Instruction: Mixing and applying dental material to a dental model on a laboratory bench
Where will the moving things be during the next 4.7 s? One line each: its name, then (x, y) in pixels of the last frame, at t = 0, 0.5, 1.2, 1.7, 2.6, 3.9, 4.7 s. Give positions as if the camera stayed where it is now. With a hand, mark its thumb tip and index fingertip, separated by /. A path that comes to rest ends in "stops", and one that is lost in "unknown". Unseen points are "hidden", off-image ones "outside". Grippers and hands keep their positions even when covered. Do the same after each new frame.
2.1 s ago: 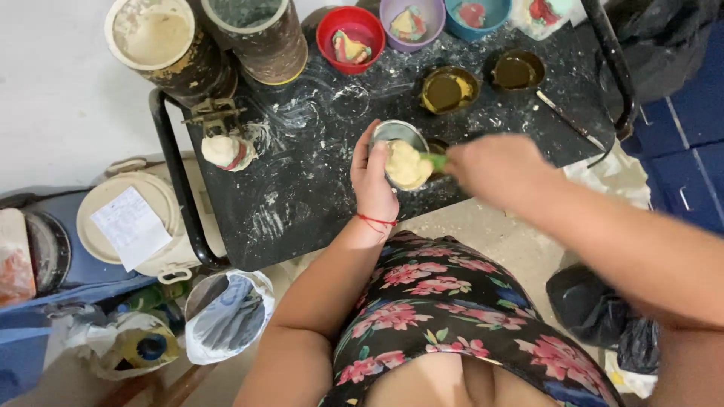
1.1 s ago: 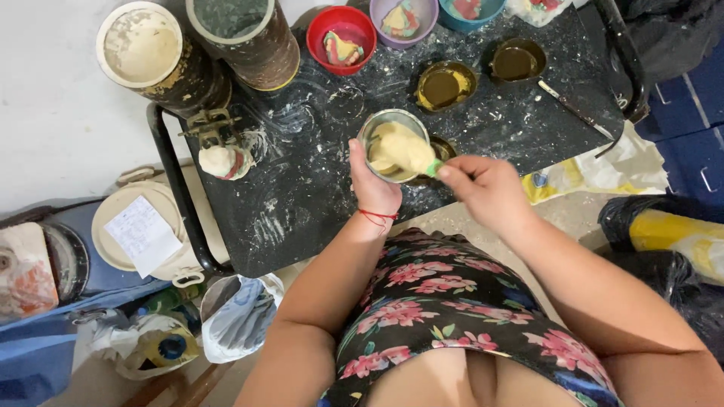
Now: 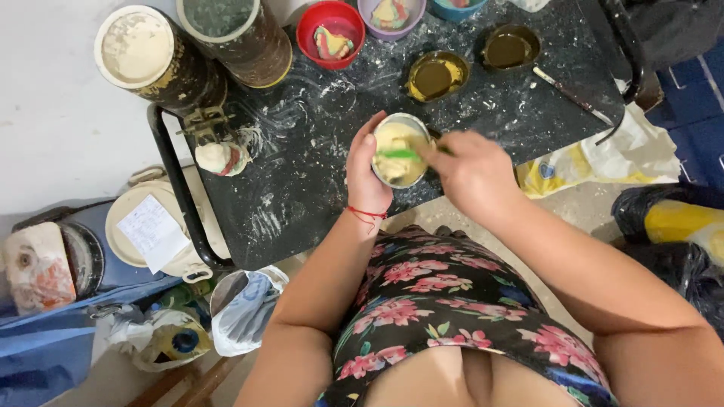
small metal mixing bowl: (399, 150) (403, 148) (384, 128) (325, 152) (335, 164) (357, 160) (380, 167)
green plastic spatula: (409, 154) (414, 144) (417, 172) (436, 144) (438, 148) (473, 142) (409, 167)
left hand: (375, 136)/(384, 114) (383, 132)/(385, 114) (336, 127)/(359, 104) (275, 155)/(294, 129) (285, 168)/(307, 140) (320, 149)/(335, 133) (351, 147)/(359, 138)
right hand: (439, 158)/(423, 155) (448, 141)/(434, 138) (427, 184)/(419, 177) (455, 145)/(442, 138) (462, 150)/(444, 143) (501, 149)/(485, 138) (428, 171)/(423, 173)

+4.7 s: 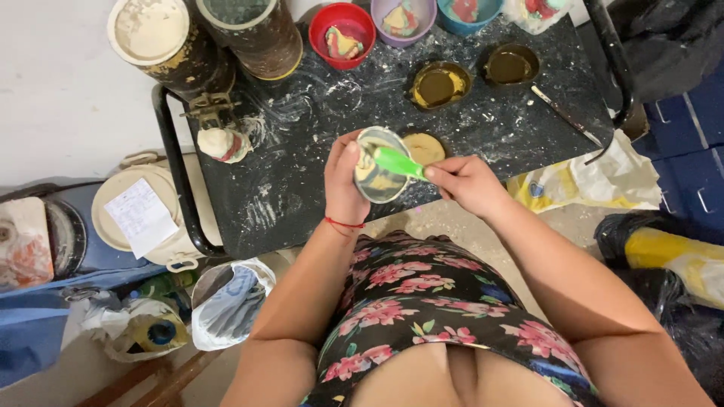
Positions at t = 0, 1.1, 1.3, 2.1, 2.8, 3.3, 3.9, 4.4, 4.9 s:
small metal mixing bowl: (381, 165) (315, 134) stops
green plastic spatula: (409, 168) (316, 102) (300, 123) (315, 128) stops
dental model with pink and green wax: (343, 43) (343, 43) (343, 43) (343, 43) (342, 27) outside (367, 16) (595, 203) (674, 326)
left hand: (356, 143)/(363, 135) (232, 165)/(268, 147) (199, 177)/(248, 150) (257, 210)/(251, 226) (282, 249)/(286, 245) (264, 257)/(270, 254) (237, 256)/(242, 253) (298, 239)/(306, 240) (366, 248)/(373, 251)
right hand: (428, 173)/(423, 175) (337, 116)/(328, 101) (324, 128)/(311, 113) (349, 23)/(348, 18) (329, 22)/(340, 3) (353, 4)/outside (383, 9)/(381, 14) (590, 213)/(611, 210) (675, 335)/(705, 338)

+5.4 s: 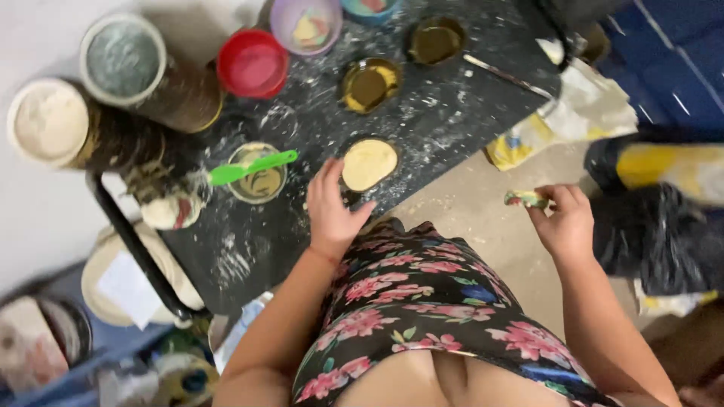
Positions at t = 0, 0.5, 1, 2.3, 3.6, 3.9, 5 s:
dental model with pink and green wax: (526, 200) (415, 148) (362, 172) (354, 161) (363, 150) (363, 150) (357, 168)
left hand: (371, 201)/(341, 162) (379, 199)/(336, 141) (375, 216)/(328, 164) (367, 205)/(353, 176) (388, 217)/(313, 150) (390, 206)/(344, 137) (366, 200)/(353, 171)
right hand: (532, 204)/(539, 193) (423, 153)/(421, 132) (367, 161)/(366, 153) (384, 172)/(377, 163) (412, 168)/(406, 157) (406, 128)/(396, 111) (379, 159)/(377, 147)

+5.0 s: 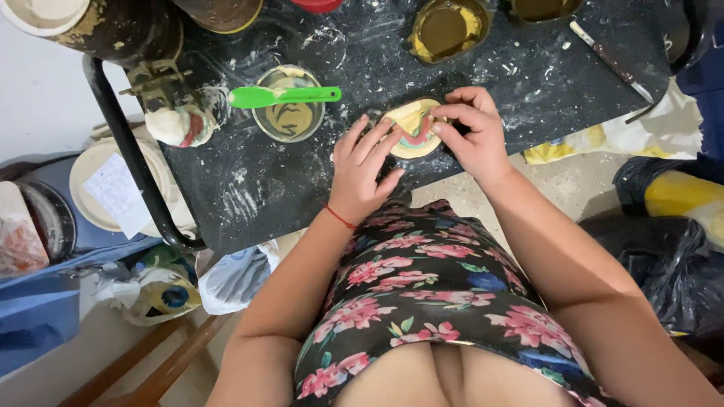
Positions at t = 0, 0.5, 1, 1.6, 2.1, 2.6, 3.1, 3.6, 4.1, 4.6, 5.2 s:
thin knife with dark handle: (611, 62) (611, 62) (611, 62) (611, 62) (611, 62) (611, 62) (602, 69) (481, 126) (468, 141) (452, 170) (362, 145)
left hand: (404, 167)/(400, 130) (401, 164)/(400, 130) (400, 163)/(399, 130) (408, 171)/(398, 129) (401, 161)/(399, 132) (409, 167)/(399, 127) (409, 166)/(403, 129) (411, 169)/(409, 134) (405, 170)/(407, 133) (388, 187)/(387, 143) (309, 158)/(260, 60)
right hand: (433, 124)/(434, 108) (431, 122)/(434, 108) (431, 123)/(435, 109) (435, 123)/(438, 107) (429, 127)/(434, 109) (451, 109)/(450, 91) (602, 84)/(620, 71) (481, 131)/(478, 121) (472, 143)/(466, 137) (452, 174)/(448, 164) (364, 157)/(359, 136)

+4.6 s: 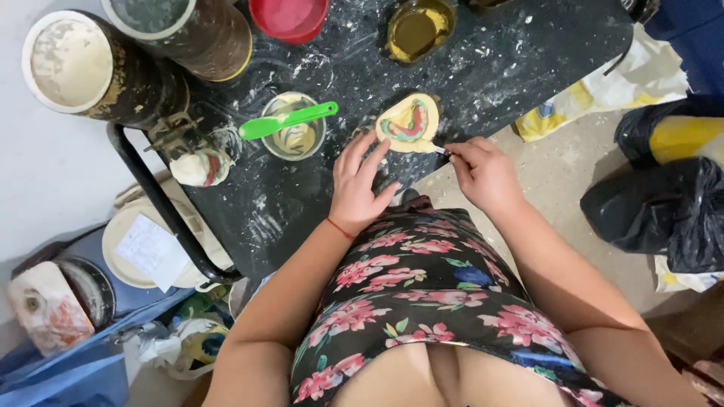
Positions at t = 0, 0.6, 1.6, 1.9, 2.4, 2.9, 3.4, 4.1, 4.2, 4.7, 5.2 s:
brass dental flask half: (408, 122) (408, 122) (408, 125) (414, 123) (424, 121) (420, 123) (420, 123) (421, 119) (421, 121) (404, 132) (402, 130)
thin knife with dark handle: (452, 154) (364, 150) (463, 124) (464, 135) (457, 157) (430, 170) (444, 134) (469, 71) (456, 75) (460, 92) (438, 109)
left hand: (397, 182)/(388, 141) (321, 171)/(264, 93) (391, 161)/(387, 94) (402, 155)/(394, 95) (420, 164)/(410, 103) (385, 197)/(371, 135) (336, 157)/(281, 81) (418, 172)/(396, 104) (422, 169)/(399, 96) (396, 174)/(373, 118) (406, 173)/(396, 135)
right hand: (454, 157)/(448, 149) (371, 157)/(362, 140) (462, 132)/(458, 118) (464, 139)/(459, 127) (459, 167)/(453, 155) (432, 174)/(428, 162) (336, 152)/(338, 151) (465, 74)/(451, 76) (450, 75)/(435, 91) (458, 100)/(458, 107) (418, 120)/(419, 111)

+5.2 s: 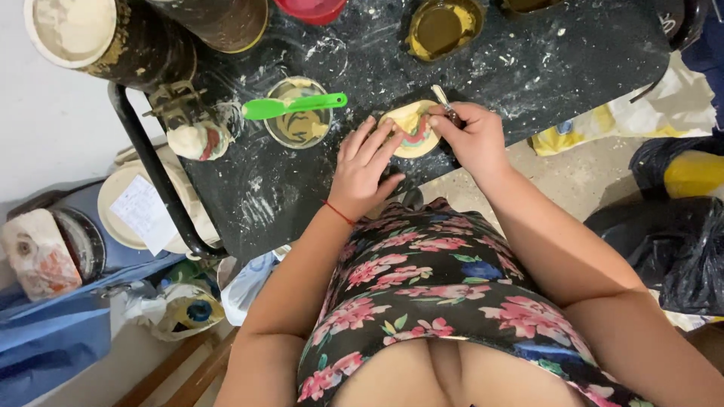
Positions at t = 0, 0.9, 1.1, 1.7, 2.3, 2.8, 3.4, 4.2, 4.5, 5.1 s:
thin knife with dark handle: (450, 112) (443, 105) (443, 106) (467, 92) (438, 99) (467, 129) (465, 137) (468, 122) stops
left hand: (407, 174)/(403, 133) (402, 168)/(401, 133) (401, 168)/(401, 133) (398, 166)/(374, 119) (404, 168)/(395, 128) (408, 175)/(398, 132) stops
right hand: (428, 121)/(431, 112) (426, 121)/(430, 111) (426, 122)/(431, 111) (447, 105)/(451, 98) (430, 115)/(430, 106) (465, 134)/(466, 125) (464, 137)/(466, 134) (470, 124)/(471, 118) stops

